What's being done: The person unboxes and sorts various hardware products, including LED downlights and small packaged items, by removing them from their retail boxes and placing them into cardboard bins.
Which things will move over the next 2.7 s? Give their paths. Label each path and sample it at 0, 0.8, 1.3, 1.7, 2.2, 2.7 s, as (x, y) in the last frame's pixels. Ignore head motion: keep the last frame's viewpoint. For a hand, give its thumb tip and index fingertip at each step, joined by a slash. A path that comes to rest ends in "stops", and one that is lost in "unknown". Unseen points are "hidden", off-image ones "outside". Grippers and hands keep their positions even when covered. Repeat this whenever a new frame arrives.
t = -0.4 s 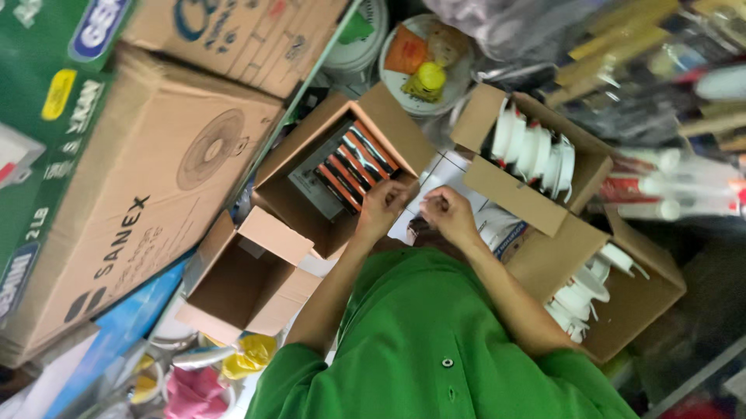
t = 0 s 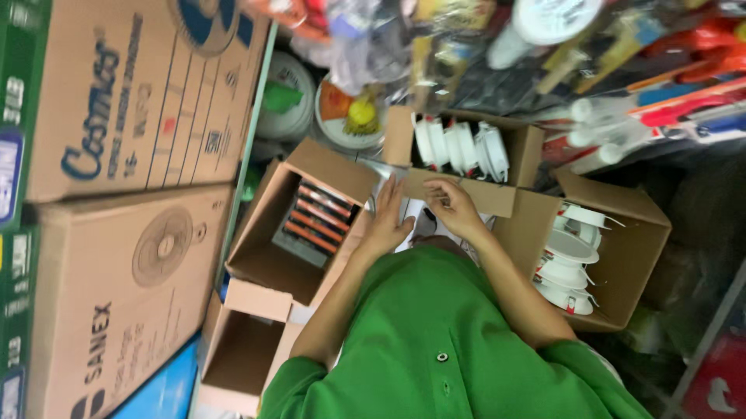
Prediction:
left hand: (411, 219)/(401, 180) (443, 150)/(464, 120) (488, 230)/(527, 227) (496, 357)/(530, 371) outside outside
right hand: (429, 201)/(427, 186) (482, 145)/(491, 131) (500, 273)/(535, 272) outside outside outside

